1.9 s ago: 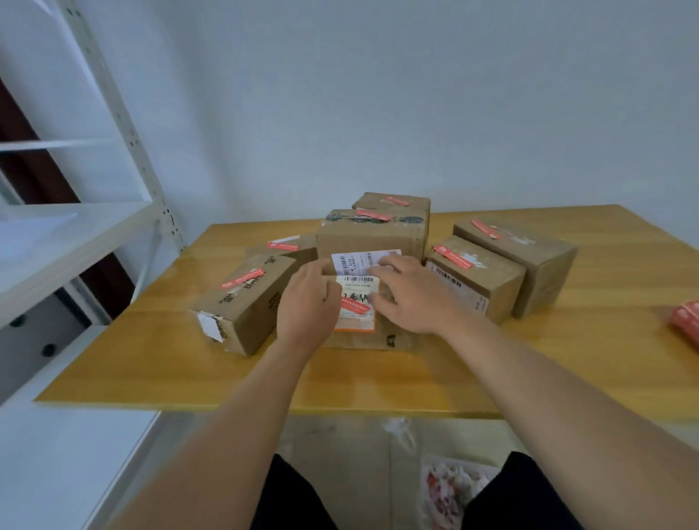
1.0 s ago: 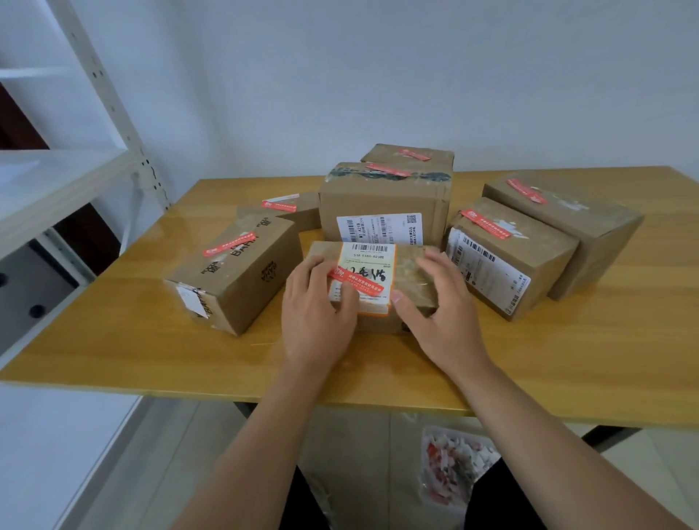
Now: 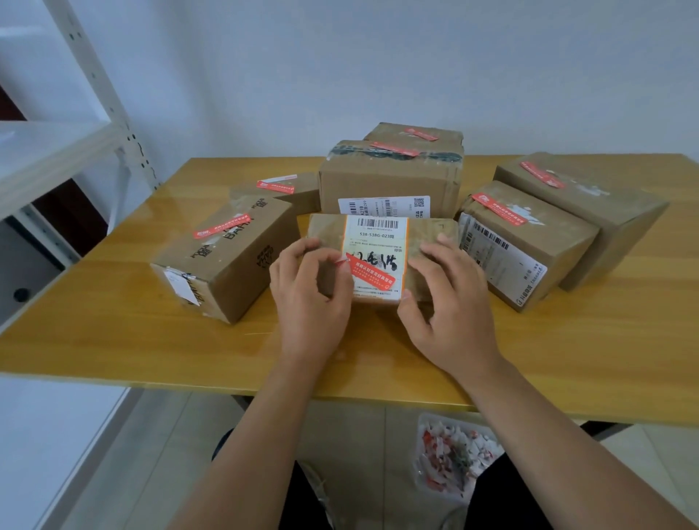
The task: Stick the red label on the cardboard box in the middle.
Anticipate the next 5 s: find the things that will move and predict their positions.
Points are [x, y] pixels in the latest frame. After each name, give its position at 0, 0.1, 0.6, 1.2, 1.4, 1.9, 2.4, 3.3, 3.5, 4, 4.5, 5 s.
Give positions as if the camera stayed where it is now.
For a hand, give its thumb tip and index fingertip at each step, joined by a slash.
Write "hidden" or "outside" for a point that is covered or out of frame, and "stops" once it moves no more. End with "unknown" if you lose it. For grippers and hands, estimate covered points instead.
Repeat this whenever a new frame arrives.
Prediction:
small taped cardboard box with orange-edged shipping label: [380, 258] [380, 258] [381, 271] [380, 273] stops
red label sticker: [368, 272] [369, 270] [371, 267] [370, 261] [371, 259] [369, 232] [374, 234] [371, 219] [375, 224] [370, 207] [375, 235] [373, 250]
left hand: [346, 264]/[340, 256] [343, 253]/[340, 253] [348, 237]/[350, 245] [345, 232]/[346, 241] [348, 228]/[350, 236] [348, 209]/[353, 214] [351, 215]/[358, 223] [349, 211]/[358, 214] [347, 220]/[355, 213] [335, 210]/[340, 213] [347, 227]/[352, 231] [346, 239]/[344, 228]
right hand: [405, 288]/[414, 257] [405, 284]/[414, 255] [406, 278]/[408, 258] [406, 278]/[407, 259] [405, 277]/[407, 259] [409, 236]/[394, 243] [395, 233]/[382, 230] [387, 214]/[396, 229] [393, 218]/[396, 231] [400, 206]/[395, 218] [397, 226]/[402, 246] [390, 242]/[399, 259]

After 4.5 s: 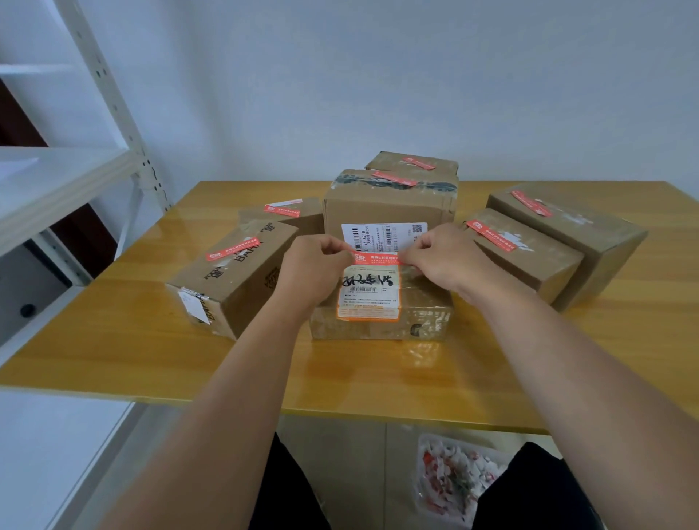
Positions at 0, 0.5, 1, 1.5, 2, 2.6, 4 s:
red label sticker: [376, 259] [374, 273] [373, 275] [373, 277] [372, 276] hidden [367, 277]
left hand: [350, 252]/[354, 256] [349, 263]/[347, 252] [349, 265]/[349, 260] [350, 267]/[358, 263] [342, 269]/[364, 266] [358, 292]/[363, 283] [371, 292]/[359, 263]
right hand: [396, 251]/[402, 270] [390, 266]/[398, 281] [391, 268]/[399, 280] [391, 270]/[402, 282] [398, 265]/[400, 268] [373, 299]/[371, 272] [389, 290]/[386, 266]

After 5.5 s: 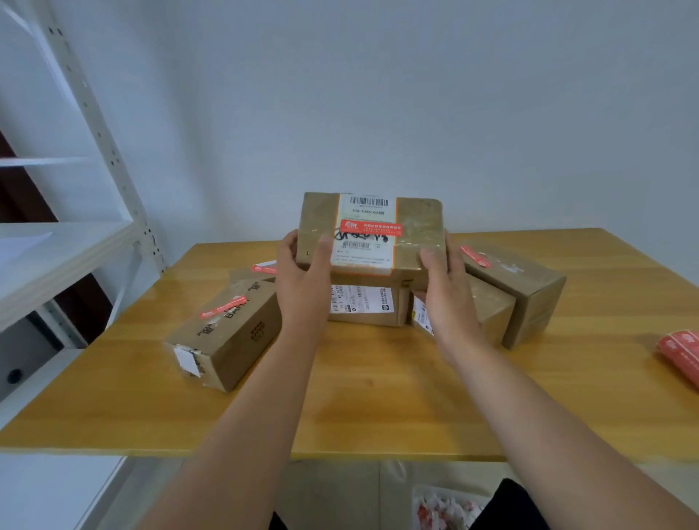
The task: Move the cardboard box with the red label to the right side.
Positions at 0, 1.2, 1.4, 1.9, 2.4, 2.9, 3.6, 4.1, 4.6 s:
small taped cardboard box with orange-edged shipping label: [371, 238] [439, 217] [453, 203] [473, 188] [434, 221] [423, 242] [418, 239] [416, 237] [407, 246]
red label sticker: [370, 227] [441, 207] [442, 194] [454, 184] [414, 230] [405, 246] [404, 237] stops
large cardboard box with dark tape: [366, 297] [334, 257] [337, 255] [331, 253] [321, 256] stops
cardboard box with blue-and-white shipping label: [374, 228] [374, 228] [374, 228] [374, 228] [374, 228] [374, 228] [374, 228] [338, 221] [327, 235]
left hand: [326, 233]/[306, 229] [369, 270]/[354, 239] [405, 271]/[403, 236] [409, 250]/[413, 229] [390, 242]/[382, 224] [370, 247]/[352, 233] [368, 254]/[353, 234] stops
right hand: [422, 250]/[433, 228] [473, 235]/[489, 238] [466, 220]/[509, 219] [468, 200]/[517, 187] [424, 241]/[464, 211] [417, 272]/[460, 268] [426, 235]/[442, 233] [439, 205]/[443, 218] [421, 259]/[409, 241]

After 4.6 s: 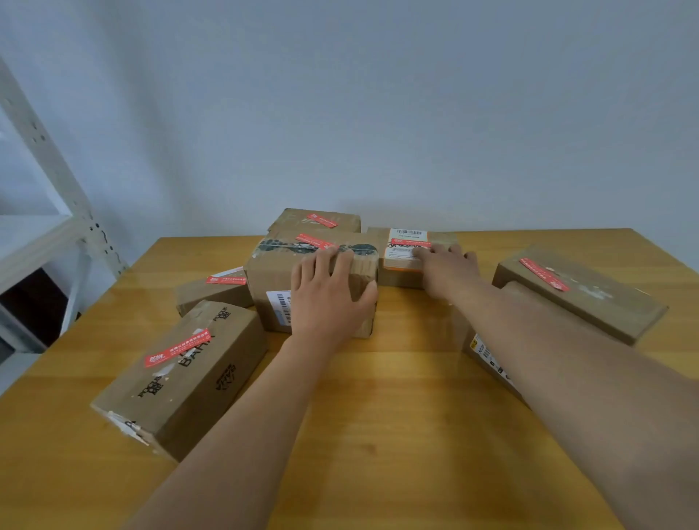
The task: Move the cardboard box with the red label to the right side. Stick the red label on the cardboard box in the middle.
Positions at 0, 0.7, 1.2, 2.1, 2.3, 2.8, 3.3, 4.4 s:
small taped cardboard box with orange-edged shipping label: [414, 256] [442, 342] stops
red label sticker: [410, 243] [417, 256] stops
large cardboard box with dark tape: [312, 284] [354, 322] [368, 364] [376, 383] stops
red label sticker: [313, 240] [350, 271] [364, 299] [375, 301] [373, 295] [371, 294] [370, 289] [376, 299]
left hand: [372, 279]/[350, 252] [329, 288]/[308, 265] [345, 314]/[333, 280] [347, 284]/[346, 289] [352, 276]/[353, 289] [359, 273]/[361, 279] [363, 276]/[366, 279] [334, 282]/[356, 280]
right hand: [430, 274]/[415, 249] [407, 272]/[397, 270] [437, 307]/[446, 274] [427, 317]/[420, 287] [398, 296]/[390, 283] [395, 278]/[385, 279] [368, 291]/[374, 302] [367, 290]/[366, 292]

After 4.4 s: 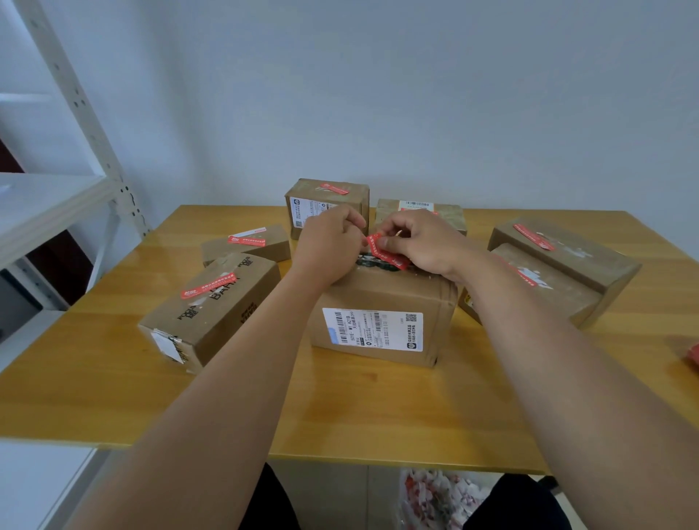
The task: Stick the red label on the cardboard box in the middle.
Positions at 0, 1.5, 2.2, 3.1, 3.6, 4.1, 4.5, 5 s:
red label sticker: [382, 251] [390, 255] [396, 254] [400, 219] [388, 202] [381, 208] [377, 229] [383, 234]
left hand: [347, 231]/[366, 229] [346, 231]/[369, 232] [348, 232]/[369, 233] [357, 225]/[372, 231] [378, 226]/[385, 213] [364, 228]/[370, 228] [359, 233]/[366, 232] [358, 224]/[364, 227]
right hand: [375, 238]/[375, 241] [390, 248]/[378, 240] [390, 252]/[387, 254] [398, 218]/[392, 211] [385, 196]/[380, 212] [389, 201]/[377, 217] [406, 223]/[394, 233] [414, 226]/[414, 246]

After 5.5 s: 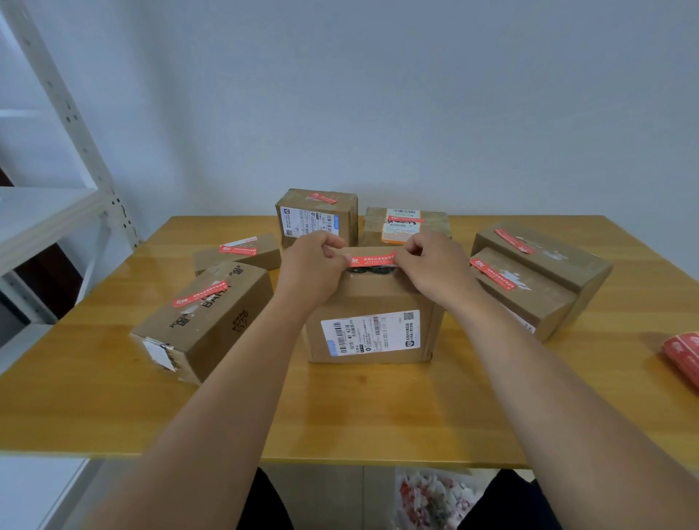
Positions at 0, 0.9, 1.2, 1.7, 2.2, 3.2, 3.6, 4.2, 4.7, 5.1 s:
large cardboard box with dark tape: [371, 305] [371, 305] [371, 305] [371, 305] [371, 305] [371, 305] [371, 305] [368, 305] [369, 276] [389, 253]
red label sticker: [371, 261] [370, 269] [369, 269] [374, 268] [373, 268] [370, 269] [370, 269] [368, 266] [366, 240] [389, 221]
left hand: [348, 251]/[343, 241] [349, 261]/[351, 255] [345, 262]/[352, 260] [345, 280]/[355, 272] [363, 285]/[361, 271] [363, 285]/[343, 267] [361, 284]/[358, 259] [362, 284]/[303, 249] [354, 267]/[309, 229] [372, 250]/[336, 225]
right hand: [396, 249]/[401, 265] [390, 260]/[400, 270] [388, 260]/[398, 269] [389, 269]/[382, 259] [374, 285]/[373, 266] [384, 283]/[393, 265] [382, 283]/[378, 261] [378, 302]/[421, 242] [380, 282]/[414, 233] [400, 257]/[430, 229]

